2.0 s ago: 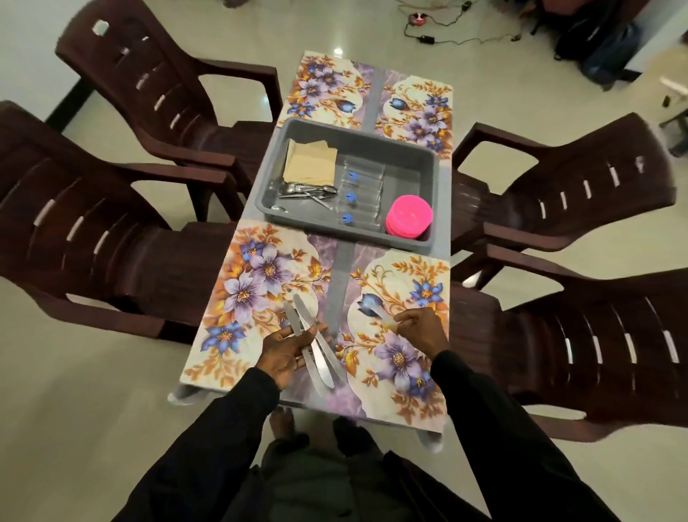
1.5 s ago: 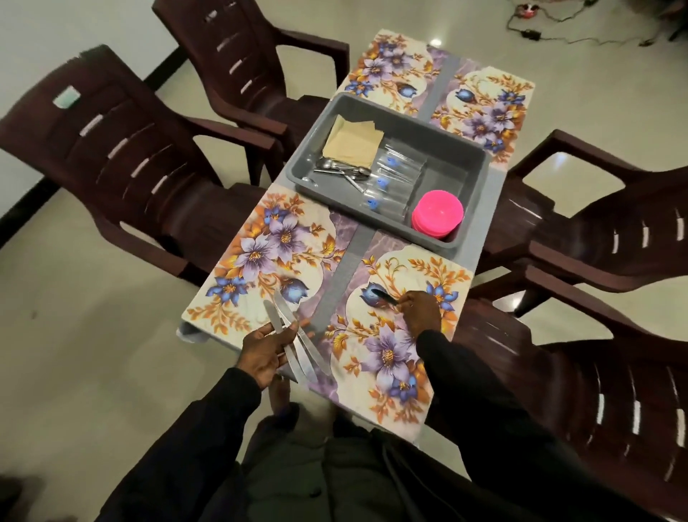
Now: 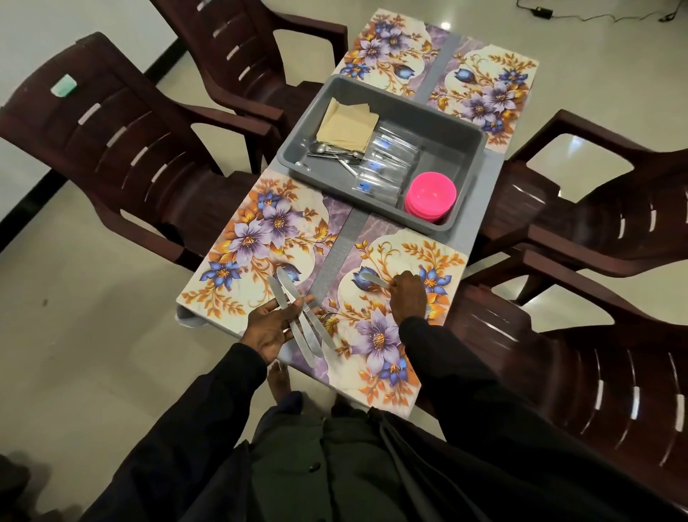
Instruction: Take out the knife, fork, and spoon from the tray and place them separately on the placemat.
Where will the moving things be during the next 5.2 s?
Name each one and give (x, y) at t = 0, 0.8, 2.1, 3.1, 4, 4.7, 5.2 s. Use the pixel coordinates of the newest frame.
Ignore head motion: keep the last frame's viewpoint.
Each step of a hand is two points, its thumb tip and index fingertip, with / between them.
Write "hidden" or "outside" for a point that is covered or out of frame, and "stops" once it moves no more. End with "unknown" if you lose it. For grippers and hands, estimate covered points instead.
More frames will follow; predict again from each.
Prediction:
steel table knife: (313, 319) (311, 317) (172, 307) (245, 238) (261, 286) (262, 277) (258, 271)
steel table knife: (302, 317) (299, 315) (142, 316) (166, 202) (185, 182) stops
steel table knife: (291, 321) (289, 321) (134, 326) (155, 205) (176, 180) stops
left hand: (302, 304)/(302, 298) (299, 304)/(299, 298) (136, 312)/(153, 303) (162, 200)/(178, 195) (182, 177)/(198, 182) (182, 182)/(197, 187) (183, 182)/(198, 188)
right hand: (395, 288)/(393, 290) (394, 286)/(392, 285) (167, 307)/(166, 305) (234, 237)/(239, 240) (263, 282)/(263, 292) (241, 266)/(268, 278) (243, 261)/(268, 274)

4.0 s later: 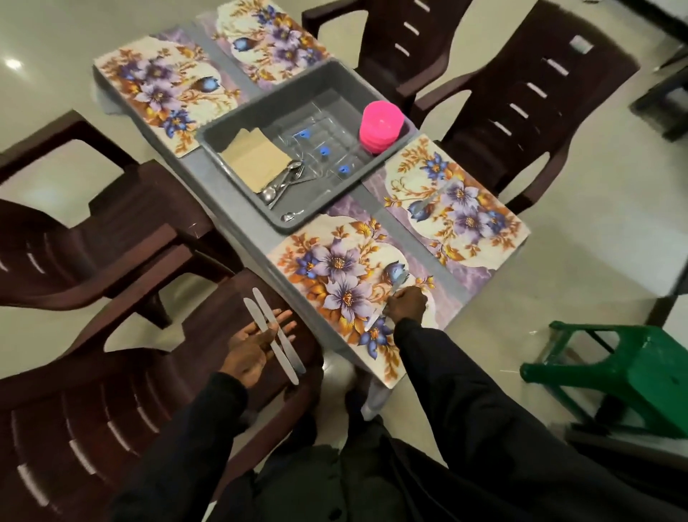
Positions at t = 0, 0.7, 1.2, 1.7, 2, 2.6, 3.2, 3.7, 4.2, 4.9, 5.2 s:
steel table knife: (278, 330) (283, 335) (285, 332) (295, 340) (312, 358) (273, 446) outside outside outside outside outside
steel table knife: (271, 340) (275, 344) (278, 341) (288, 351) (301, 368) (267, 462) outside outside outside outside outside
left hand: (275, 328)/(280, 318) (279, 333)/(284, 322) (283, 329)/(288, 319) (292, 338)/(300, 329) (306, 355)/(315, 340) (268, 451)/(276, 422) outside outside outside outside outside
right hand: (388, 300)/(394, 306) (374, 311)/(394, 290) (373, 306)/(393, 287) (370, 326)/(365, 322) (332, 366)/(334, 367) (282, 468)/(291, 457) outside outside outside outside outside

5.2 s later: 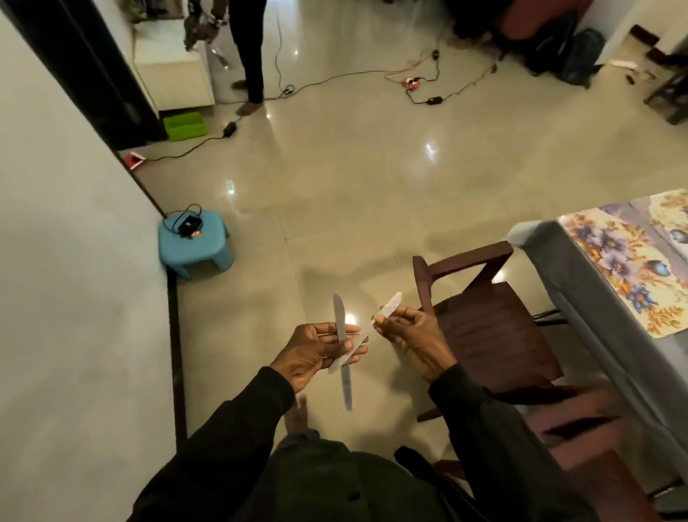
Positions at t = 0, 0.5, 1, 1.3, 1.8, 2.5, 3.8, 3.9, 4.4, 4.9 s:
steel table knife: (367, 332) (388, 232) (446, 177) (476, 174) (519, 161) (601, 200) (643, 281) stops
steel table knife: (343, 350) (351, 228) (416, 157) (456, 147) (506, 131) (593, 158) (630, 182) (629, 182) (628, 179) (626, 169)
left hand: (353, 349)/(355, 334) (355, 220)/(359, 221) (422, 150)/(424, 156) (460, 143)/(465, 149) (508, 128)/(515, 134) (599, 153)/(597, 165) (637, 179)/(636, 188) (637, 178)/(636, 187) (637, 174)/(634, 184) (636, 164)/(637, 174)
right hand: (380, 322)/(381, 315) (393, 216)/(393, 217) (444, 169)/(448, 169) (476, 166)/(481, 166) (517, 156)/(524, 155) (599, 194)/(608, 195) (645, 279)/(640, 279) stops

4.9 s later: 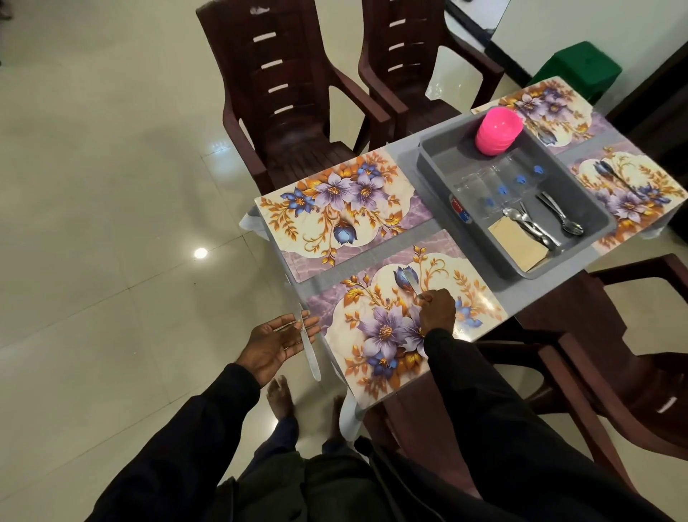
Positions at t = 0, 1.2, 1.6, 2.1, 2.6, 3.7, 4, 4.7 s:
steel table knife: (305, 337) (215, 211) (270, 136) (329, 150) (318, 218) hidden hidden (315, 182)
left hand: (300, 325)/(309, 317) (238, 235)/(249, 234) (264, 181)/(270, 183) (299, 135)/(304, 144) (309, 107)/(313, 116) (316, 90)/(321, 103) (315, 84)/(320, 97) (297, 77)/(303, 86)
right hand: (431, 304)/(427, 303) (251, 202)/(249, 208) (294, 159)/(295, 161) (340, 175)/(346, 175) (322, 238)/(321, 234) unknown

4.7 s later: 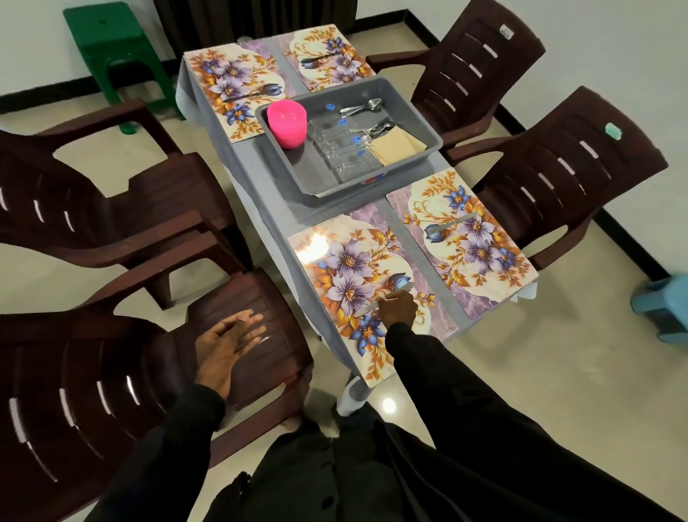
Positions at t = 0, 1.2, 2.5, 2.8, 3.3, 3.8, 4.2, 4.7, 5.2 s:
left hand: (247, 320)/(251, 315) outside outside outside outside outside outside outside outside
right hand: (379, 298)/(386, 301) outside outside outside outside outside outside outside outside

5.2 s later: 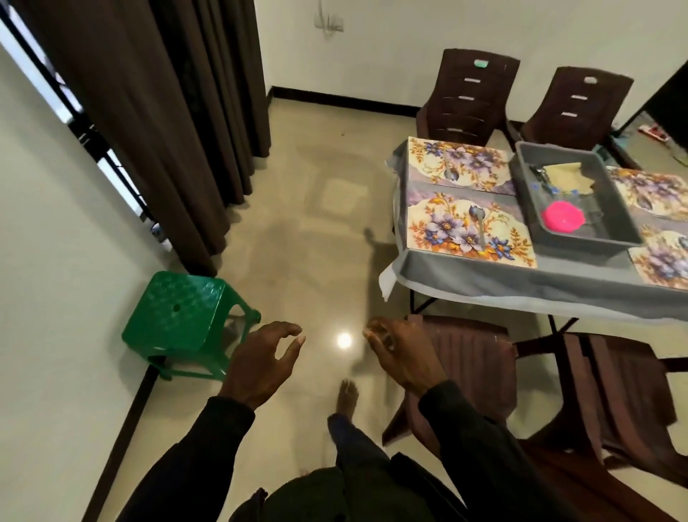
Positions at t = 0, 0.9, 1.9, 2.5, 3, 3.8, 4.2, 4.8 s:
left hand: (300, 341)/(298, 333) (374, 181)/(375, 180) (448, 131)/(451, 132) (496, 130)/(496, 134) (516, 133)/(515, 138) stops
right hand: (365, 330)/(367, 328) (415, 186)/(416, 187) (473, 157)/(475, 160) (524, 164)/(525, 165) (534, 164)/(534, 167) (532, 161)/(525, 163) (521, 165)/(517, 162) (540, 166)/(534, 163)

